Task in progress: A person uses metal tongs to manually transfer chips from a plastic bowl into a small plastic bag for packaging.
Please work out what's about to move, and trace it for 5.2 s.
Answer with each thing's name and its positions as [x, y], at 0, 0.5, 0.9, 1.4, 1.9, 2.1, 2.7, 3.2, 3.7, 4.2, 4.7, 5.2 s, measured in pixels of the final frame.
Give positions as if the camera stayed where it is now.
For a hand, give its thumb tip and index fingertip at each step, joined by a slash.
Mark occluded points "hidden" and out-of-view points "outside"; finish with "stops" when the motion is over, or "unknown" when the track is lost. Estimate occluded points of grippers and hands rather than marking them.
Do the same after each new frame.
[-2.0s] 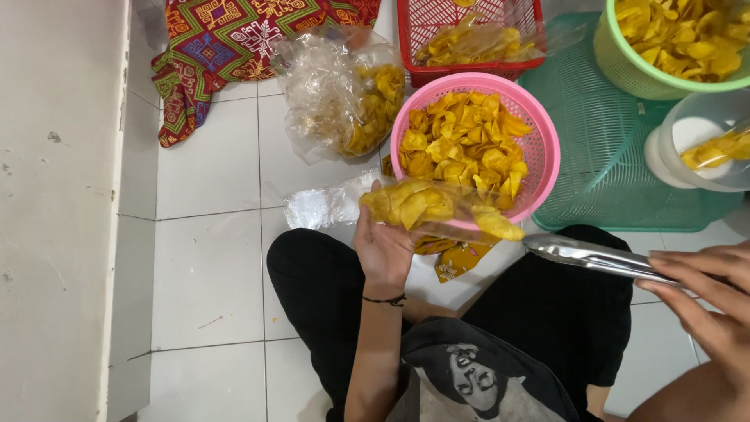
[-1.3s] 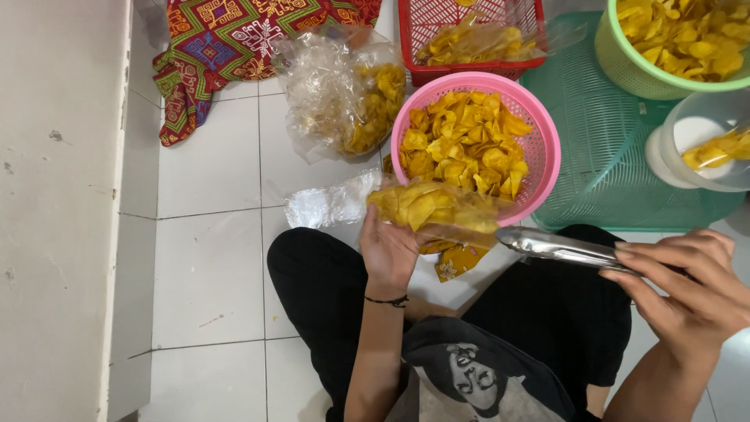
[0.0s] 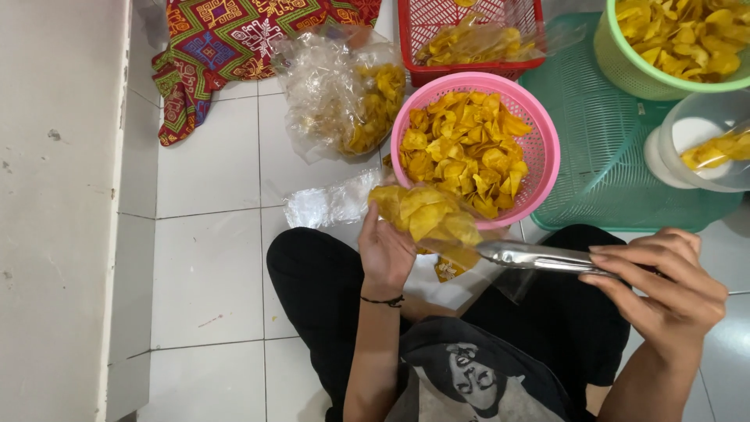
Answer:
metal tongs: [560, 260] [564, 242] [541, 242] [559, 235] [565, 232] [608, 199] [498, 169] [486, 179] stops
small clear plastic chip bag: [436, 219] [438, 217] [439, 216] [440, 211] [429, 205] [417, 200] [426, 199] [446, 233] [545, 220] [577, 46] [516, 34] [512, 37]
left hand: [374, 204]/[403, 189] [376, 205]/[394, 176] [385, 206]/[413, 185] [378, 203]/[407, 183] [375, 202]/[393, 178] [357, 204]/[367, 178] [365, 202]/[389, 182] [345, 243]/[381, 210] [364, 245]/[358, 213] [365, 246]/[361, 218] [363, 236]/[360, 219] [364, 228]/[369, 231]
right hand: [582, 281]/[599, 260] [582, 271]/[597, 249] [561, 268]/[573, 245] [578, 259]/[590, 238] [585, 262]/[606, 235] [606, 227]/[648, 196] [487, 190]/[507, 154] [491, 244]/[487, 208] [569, 227]/[561, 211] [614, 66]/[617, 59] [557, 16]/[573, 28] [559, 198]/[551, 196]

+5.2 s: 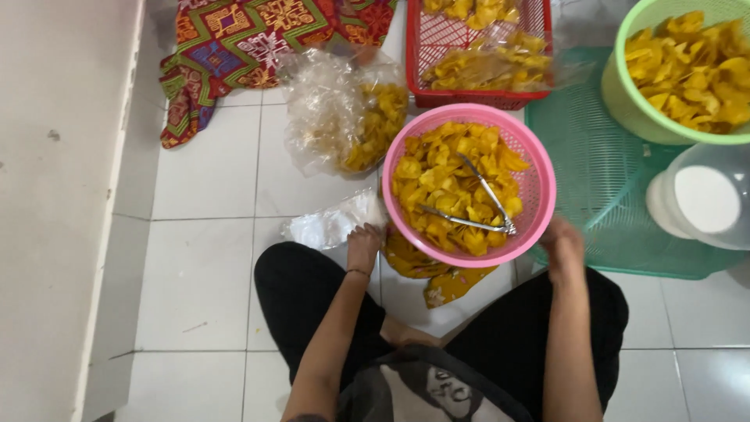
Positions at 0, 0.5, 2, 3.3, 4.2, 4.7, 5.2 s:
small clear plastic chip bag: [334, 222] [334, 224] [331, 228] [388, 265] [360, 273] [419, 277] [418, 300]
left hand: [362, 235]/[367, 238] [357, 233]/[357, 241] [304, 256]/[302, 259] [319, 234]/[321, 230] [282, 244]/[289, 242] [379, 239]/[365, 214] [353, 248]/[355, 213]
right hand: [559, 219]/[551, 217] [377, 273]/[369, 261] [345, 253]/[338, 245] [435, 275]/[434, 258] [413, 299]/[400, 288] [421, 298]/[401, 291] [444, 325]/[409, 296]

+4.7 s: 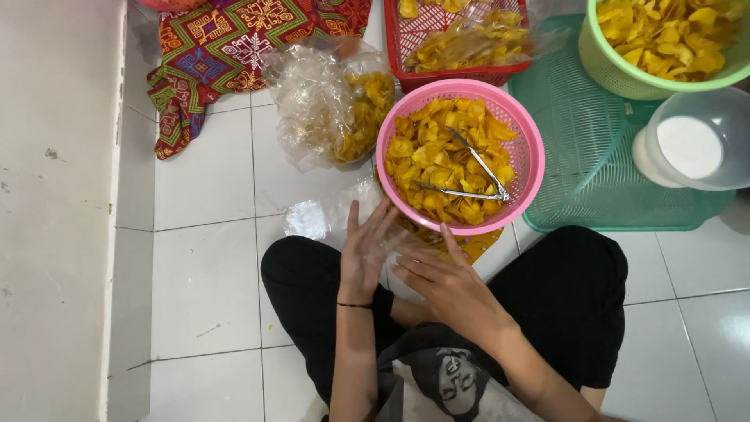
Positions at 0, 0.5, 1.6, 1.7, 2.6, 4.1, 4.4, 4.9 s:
metal tongs: [476, 178] [476, 178] [476, 178] [476, 178] [475, 173] [585, 198] [569, 246] [495, 246]
small clear plastic chip bag: [396, 240] [390, 254] [421, 231] [427, 230] [398, 216] [400, 216] [406, 218] [431, 226]
left hand: [369, 224]/[355, 202] [343, 233]/[341, 198] [395, 222]/[384, 164] [395, 224]/[395, 197] [354, 217]/[324, 186] [357, 218]/[331, 187] [362, 219]/[336, 188] [397, 213]/[369, 181]
right hand: [412, 274]/[392, 269] [438, 299]/[401, 273] [431, 333]/[426, 253] [431, 333]/[427, 261] [476, 202]/[491, 153] [595, 212]/[604, 191] [600, 262]/[599, 241] [520, 261]/[510, 237]

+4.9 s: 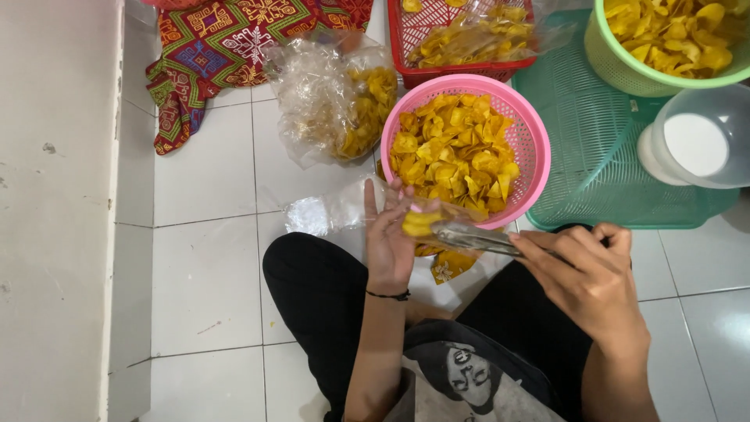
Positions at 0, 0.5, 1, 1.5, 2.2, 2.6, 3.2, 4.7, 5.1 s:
metal tongs: [498, 243] [499, 243] [482, 245] [490, 242] [547, 221] [524, 219] [495, 217] [562, 216] [619, 233]
small clear plastic chip bag: [434, 223] [434, 230] [439, 226] [437, 222] [421, 205] [411, 202] [413, 204] [410, 205] [415, 209]
left hand: [400, 210]/[372, 178] [406, 210]/[380, 176] [432, 215]/[404, 167] [405, 210]/[394, 170] [375, 199]/[355, 177] [354, 201]/[340, 180] [354, 197]/[343, 180] [349, 203]/[339, 183] [353, 201]/[355, 184]
right hand: [524, 258]/[514, 234] [529, 255]/[516, 234] [501, 258]/[493, 237] [512, 259]/[507, 238] [552, 246]/[569, 219] [524, 238]/[537, 211] [491, 232]/[506, 215] [571, 232]/[578, 210] [641, 256]/[652, 226]

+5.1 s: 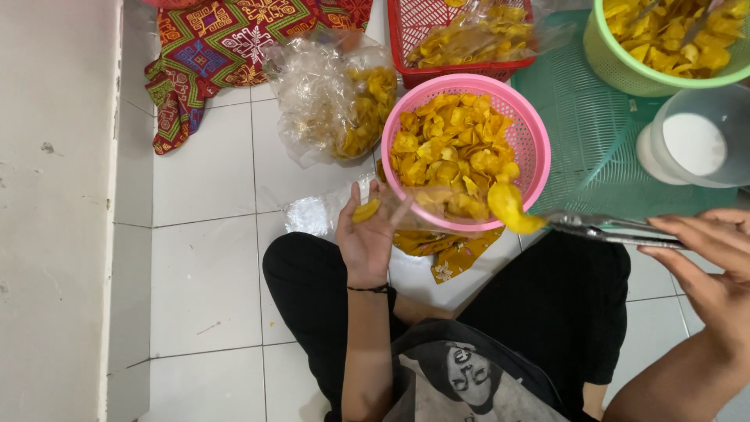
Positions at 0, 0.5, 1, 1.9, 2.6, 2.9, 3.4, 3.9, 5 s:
metal tongs: [621, 232] [593, 246] [545, 232] [532, 240] [499, 230] [503, 232] [495, 235] [494, 227] [490, 173]
small clear plastic chip bag: [416, 207] [420, 221] [430, 219] [436, 226] [436, 221] [436, 221] [436, 218] [432, 212] [396, 197]
left hand: [354, 200]/[355, 182] [366, 196]/[374, 171] [373, 196]/[379, 174] [396, 216]/[382, 170] [419, 208]/[404, 169] [405, 199]/[400, 170] [426, 204]/[421, 177] [396, 192]/[400, 171] [342, 200]/[344, 185]
right hand: [643, 255]/[653, 225] [624, 271]/[618, 242] [573, 255]/[572, 226] [553, 257]/[556, 237] [523, 243]/[527, 221] [534, 248]/[538, 226] [525, 238]/[519, 225] [522, 245]/[523, 217] [501, 187]/[495, 164]

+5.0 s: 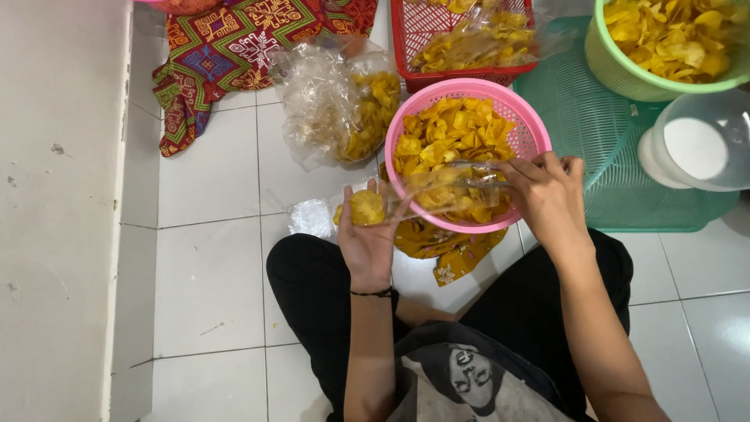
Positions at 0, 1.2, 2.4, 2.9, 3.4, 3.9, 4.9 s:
metal tongs: [492, 176] [591, 207] [523, 229] [500, 231] [542, 212] [526, 209] [529, 210]
small clear plastic chip bag: [398, 199] [396, 204] [428, 214] [429, 215] [406, 206] [396, 201] [394, 200]
left hand: [346, 203]/[347, 187] [348, 207]/[349, 192] [385, 199]/[388, 171] [395, 200]/[402, 174] [366, 202]/[370, 176] [353, 202]/[354, 178] [351, 201]/[354, 179]
right hand: [503, 190]/[497, 167] [599, 236]/[619, 206] [542, 252]/[548, 223] [521, 250]/[522, 223] [558, 238]/[571, 209] [539, 229]/[544, 197] [541, 227]/[542, 201]

